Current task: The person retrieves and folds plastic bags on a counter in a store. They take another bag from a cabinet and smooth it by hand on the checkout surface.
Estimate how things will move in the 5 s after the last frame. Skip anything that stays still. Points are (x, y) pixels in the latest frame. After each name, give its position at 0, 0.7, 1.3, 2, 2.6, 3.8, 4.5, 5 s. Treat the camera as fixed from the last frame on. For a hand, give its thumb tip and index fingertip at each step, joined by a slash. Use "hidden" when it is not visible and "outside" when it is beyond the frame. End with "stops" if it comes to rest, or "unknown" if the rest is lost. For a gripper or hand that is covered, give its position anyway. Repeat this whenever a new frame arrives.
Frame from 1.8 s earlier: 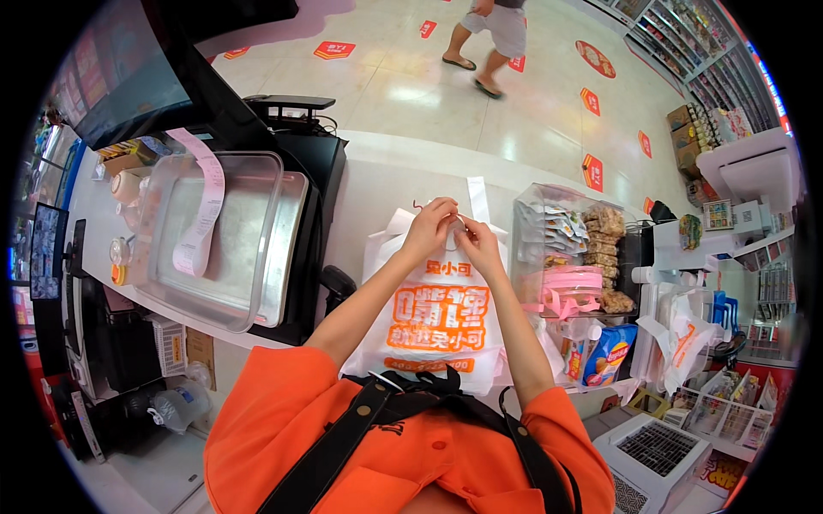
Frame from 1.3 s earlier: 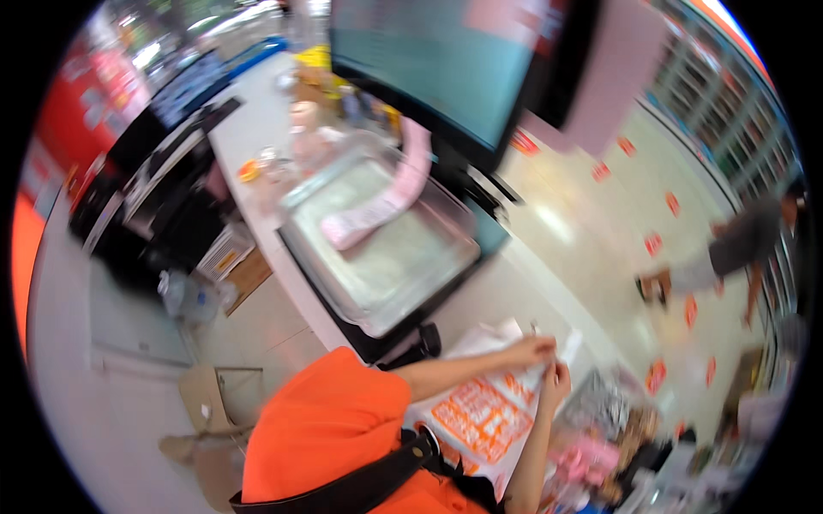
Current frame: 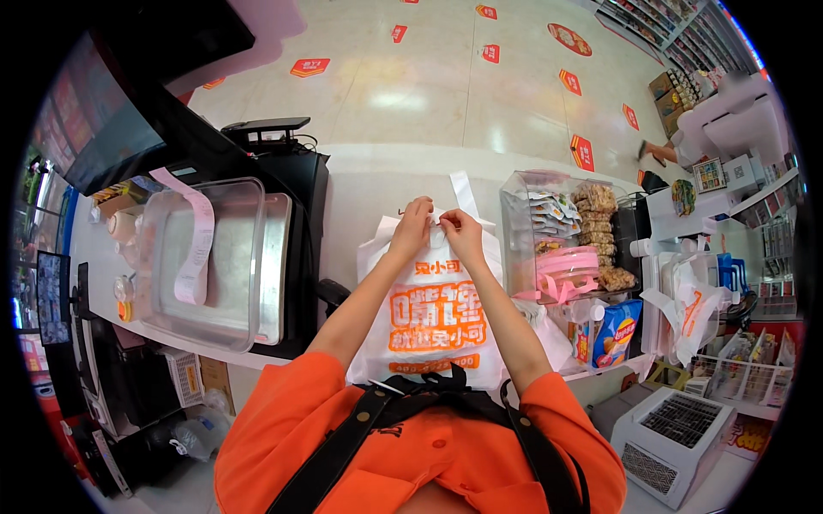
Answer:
red wire tie: (403, 212) (415, 201) (403, 214) (405, 213) (400, 214) (449, 200) (428, 198) (431, 202)
left hand: (429, 221)/(431, 214) (422, 247)/(436, 235) (441, 223)/(439, 221) (440, 228)/(435, 230) (437, 224)/(434, 227) (448, 230)/(453, 203) (434, 213)/(431, 207) (435, 209)/(420, 189)
right hand: (443, 219)/(443, 217) (450, 217)/(449, 216) (448, 230)/(445, 226) (453, 222)/(454, 220) (445, 227)/(448, 223) (461, 203)/(460, 220) (480, 278)/(479, 272) (503, 323)/(545, 306)

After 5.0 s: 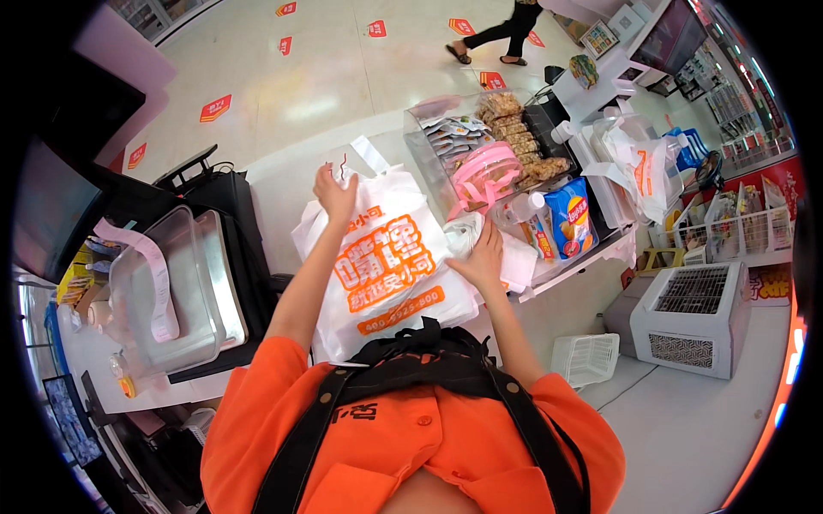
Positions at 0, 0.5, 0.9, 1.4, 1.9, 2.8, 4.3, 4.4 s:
stack of large white plastic bags with orange print: (381, 260) (331, 324) stops
stack of medium white plastic bags with orange print: (495, 251) (484, 262) (507, 286) (454, 256) (360, 286) (384, 283) (363, 244) (363, 243)
left hand: (350, 177)/(330, 164) (446, 267)/(437, 244) (459, 274)/(429, 232) (411, 265)/(390, 234) (364, 223)/(361, 205) (375, 226)/(371, 218) (339, 175)/(340, 176) (338, 174)/(340, 176)
right hand: (455, 253)/(489, 220) (494, 239)/(497, 226) (555, 250)/(562, 221) (533, 170)/(532, 148) (448, 267)/(455, 251) (410, 227)/(406, 210) (356, 169)/(353, 176) (356, 168)/(352, 175)

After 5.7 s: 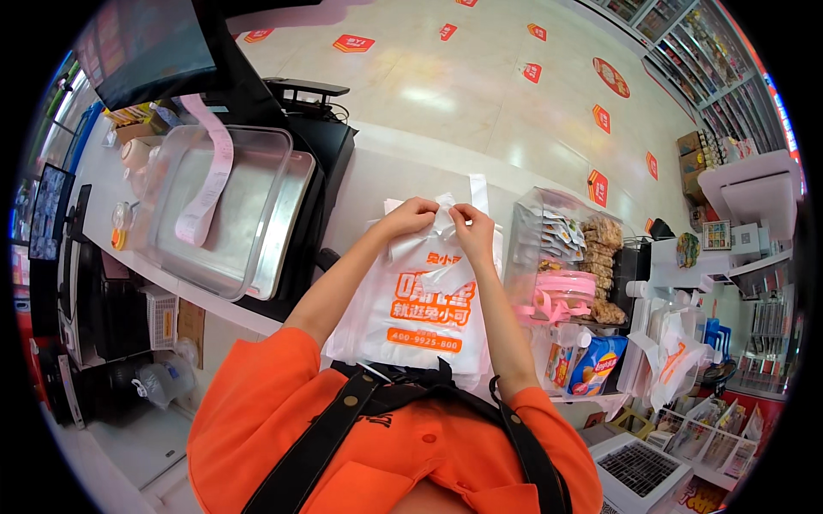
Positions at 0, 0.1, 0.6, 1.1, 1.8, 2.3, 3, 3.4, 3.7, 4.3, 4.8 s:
red wire tie: hidden hidden hidden hidden (408, 208) (436, 187) (446, 193) (440, 191) (438, 189) (439, 191) (427, 189)
left hand: (433, 217)/(436, 223) (434, 212)/(434, 221) (442, 209)/(439, 219) (443, 211)/(440, 218) (438, 212)/(438, 214) (439, 210)/(438, 204) (439, 215)/(444, 209) (438, 214)/(441, 211) stops
right hand: (453, 211)/(454, 210) (450, 209)/(452, 208) (451, 222)/(458, 212) (451, 218)/(453, 221) (443, 221)/(448, 218) (452, 210)/(457, 216) (451, 226)/(453, 223) (457, 227)/(455, 223) (447, 216)/(447, 218) (447, 232)/(447, 226) (452, 216)/(454, 216)

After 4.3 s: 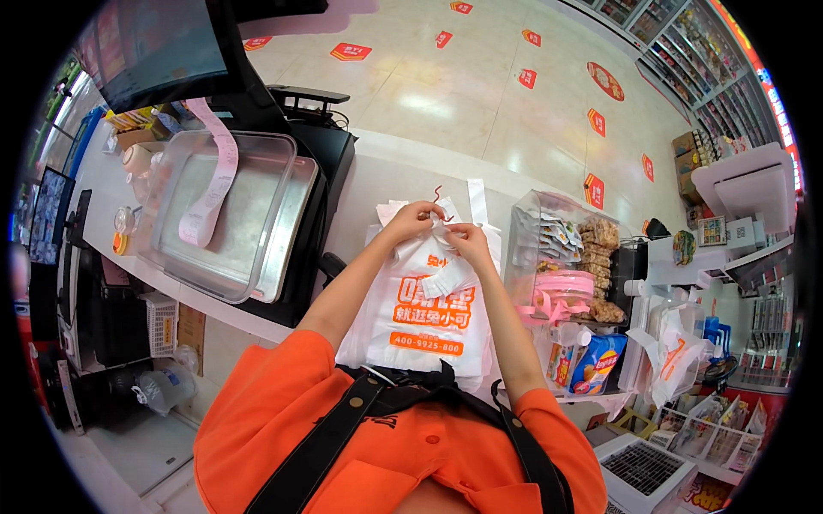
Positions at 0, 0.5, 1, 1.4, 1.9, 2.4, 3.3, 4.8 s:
red wire tie: (438, 195) (426, 194) (424, 198) (419, 199) (426, 198) (424, 200) (424, 199) (435, 195)
left hand: (428, 225)/(441, 218) (435, 221)/(437, 218) (432, 221)/(435, 217) (438, 221)/(432, 222) (437, 225)/(443, 219) (432, 225)/(439, 218) (440, 224)/(443, 219) (445, 225)/(436, 219)
right hand: (447, 236)/(446, 230) (451, 220)/(453, 220) (446, 218)/(444, 221) (444, 229)/(445, 219) (453, 227)/(455, 215) (451, 223)/(454, 223) (453, 229)/(455, 226) (448, 217)/(453, 225)

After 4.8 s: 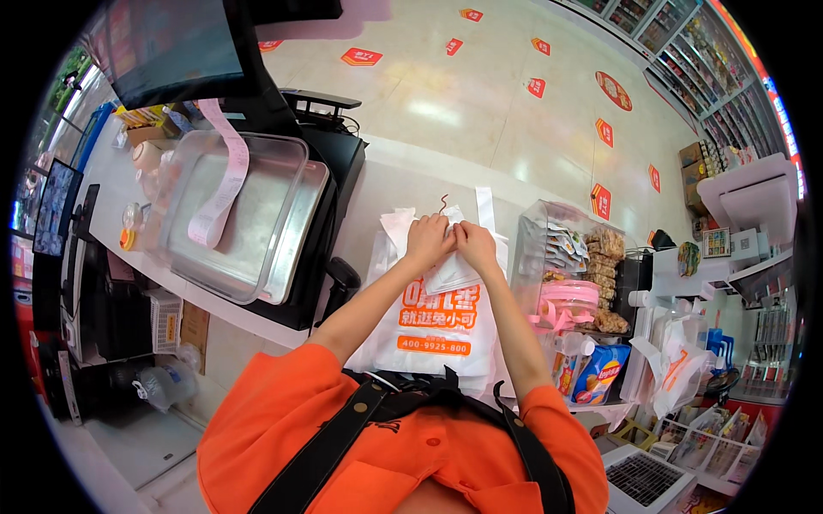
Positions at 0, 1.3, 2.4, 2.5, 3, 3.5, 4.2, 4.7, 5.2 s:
stack of medium white plastic bags with orange print: (437, 308) (428, 272) stops
stack of small white plastic bags with orange print: (676, 366) (676, 366) (658, 348) (658, 344) (657, 340) (695, 358) (478, 287) (460, 312) (453, 325)
red wire tie: (444, 203) (460, 211) stops
left hand: (453, 232)/(444, 227) (425, 245)/(443, 227) (417, 250)/(432, 234) (416, 251)/(430, 234) unknown
right hand: (456, 225)/(461, 233) (659, 366)/(678, 369) (668, 359)/(671, 370) (662, 357)/(665, 369) (655, 355)/(661, 366) (720, 371)/(732, 370) (508, 315)/(525, 300) (455, 353)/(452, 352) (466, 294)/(472, 273)

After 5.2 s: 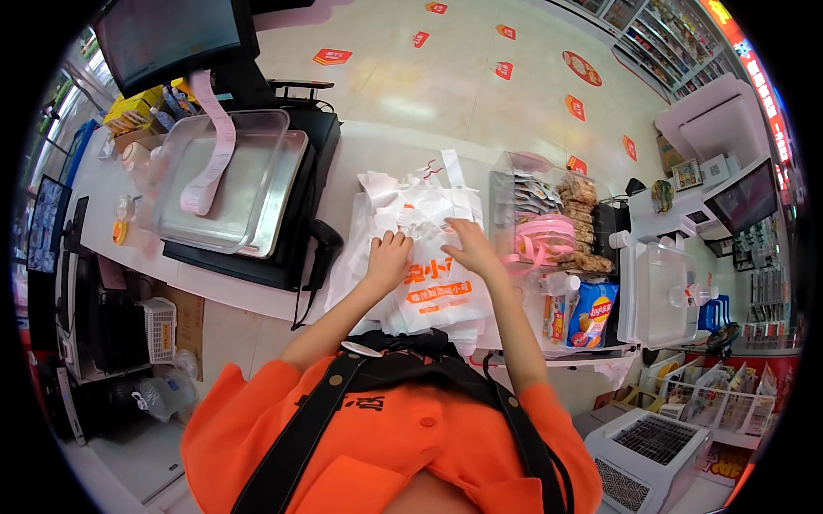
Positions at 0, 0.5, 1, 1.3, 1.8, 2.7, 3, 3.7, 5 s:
stack of small white plastic bags with orange print: (437, 280) (429, 288) (426, 283) (430, 287) (432, 304) (430, 295) (428, 291) (433, 301) (426, 289)
left hand: (406, 264)/(409, 246) (406, 235)/(403, 227) (418, 238)/(405, 233) (424, 253)/(421, 245) (426, 286)/(432, 279) (414, 271)/(411, 268) (399, 243)/(398, 240) (411, 286)/(414, 274) (406, 244)/(405, 250)
right hand: (445, 245)/(448, 225) (447, 265)/(438, 251) (442, 252)/(449, 218) (447, 255)/(449, 222) (424, 250)/(425, 240) (423, 250)/(428, 240) (428, 243)/(427, 236) (440, 247)/(452, 242) (520, 258)/(530, 241)

